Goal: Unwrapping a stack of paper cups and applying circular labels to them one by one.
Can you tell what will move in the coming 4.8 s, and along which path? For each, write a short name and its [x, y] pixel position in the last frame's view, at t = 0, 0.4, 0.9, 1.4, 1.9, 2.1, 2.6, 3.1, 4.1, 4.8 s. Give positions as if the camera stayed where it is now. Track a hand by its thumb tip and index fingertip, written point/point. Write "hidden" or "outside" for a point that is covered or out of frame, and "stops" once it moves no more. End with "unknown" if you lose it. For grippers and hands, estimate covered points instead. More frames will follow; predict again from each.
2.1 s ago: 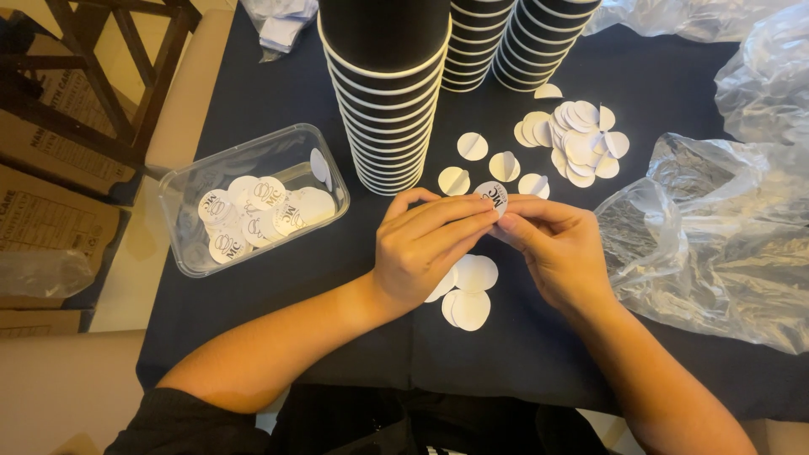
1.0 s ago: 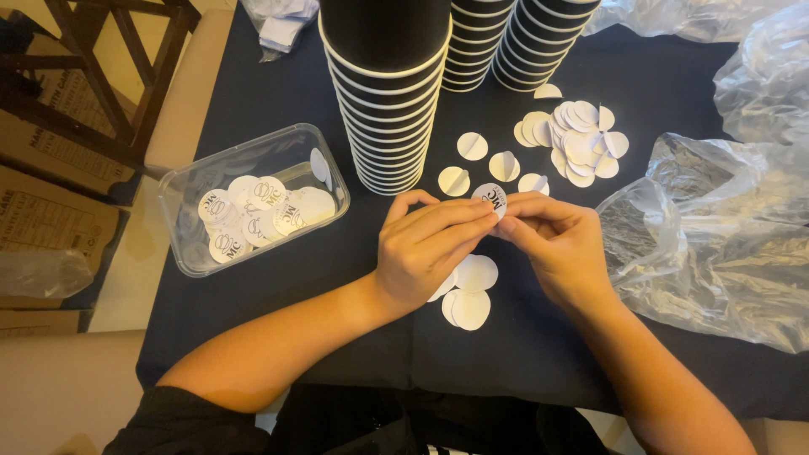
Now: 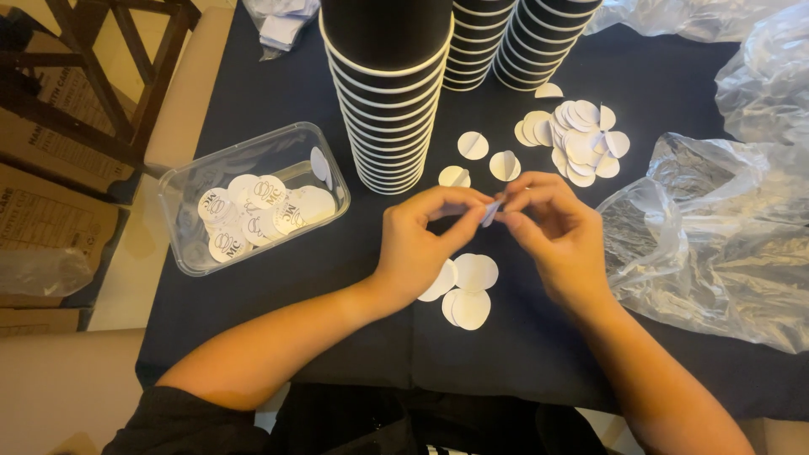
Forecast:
round white MC logo label: [492, 212] [499, 212] [499, 207] [497, 212] [488, 195] [487, 196] [487, 200] [484, 191] stops
round white MC logo label: [478, 272] [478, 272] [478, 272] [478, 272] [478, 272] [472, 269] [466, 241] [488, 212] [487, 212] [480, 197]
left hand: [487, 210]/[485, 207] [485, 208]/[487, 206] [494, 225]/[483, 177] [488, 226]/[483, 172] [489, 275]/[467, 242] [471, 273]/[461, 251] [477, 236]/[470, 227] [478, 213]/[480, 222] [489, 220]/[494, 201] [480, 215]/[488, 210]
right hand: [504, 216]/[511, 210] [497, 213]/[507, 213] [508, 208]/[530, 194] [506, 203]/[505, 203] [499, 201]/[499, 195] [502, 211]/[496, 198] [506, 200]/[502, 193] [505, 203]/[506, 208] [504, 211]/[511, 185] [498, 213]/[492, 214]

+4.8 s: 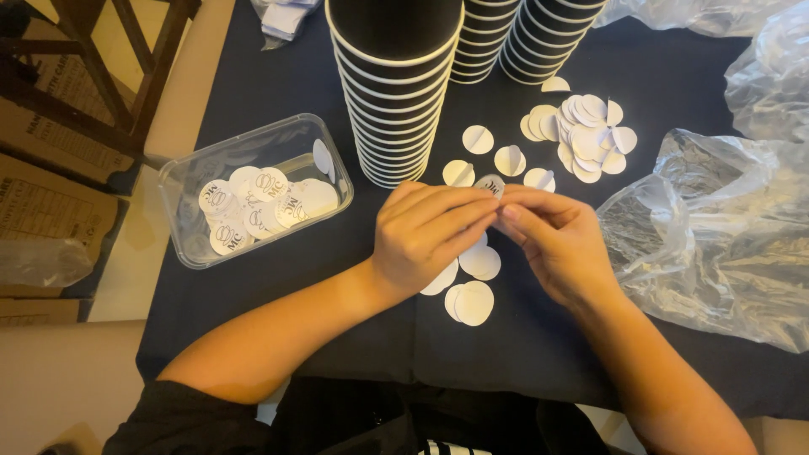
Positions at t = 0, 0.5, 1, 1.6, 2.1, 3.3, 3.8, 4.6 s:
round white MC logo label: [489, 191] [497, 194] [498, 196] [493, 199] [497, 199] [498, 197] [497, 196] [497, 207]
left hand: [487, 210]/[495, 204] [496, 220]/[503, 212] [497, 223]/[503, 216] [496, 225]/[503, 219] [495, 226]/[503, 222] [496, 223]/[505, 215] [495, 225]/[503, 217] [508, 228]/[503, 206]

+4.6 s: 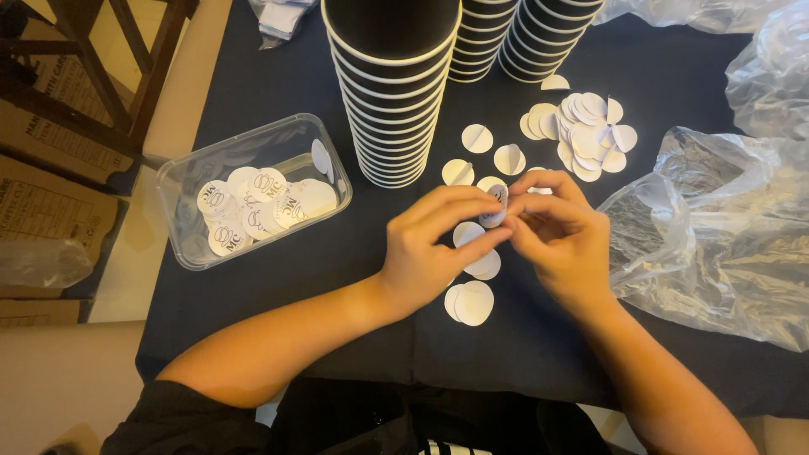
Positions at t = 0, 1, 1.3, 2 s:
left hand: [507, 227]/[501, 204] [492, 208]/[495, 196] [484, 199]/[491, 184] [498, 214]/[497, 197]
right hand: [503, 216]/[507, 214] [495, 219]/[511, 197] [503, 204]/[509, 203] [512, 209]/[517, 206]

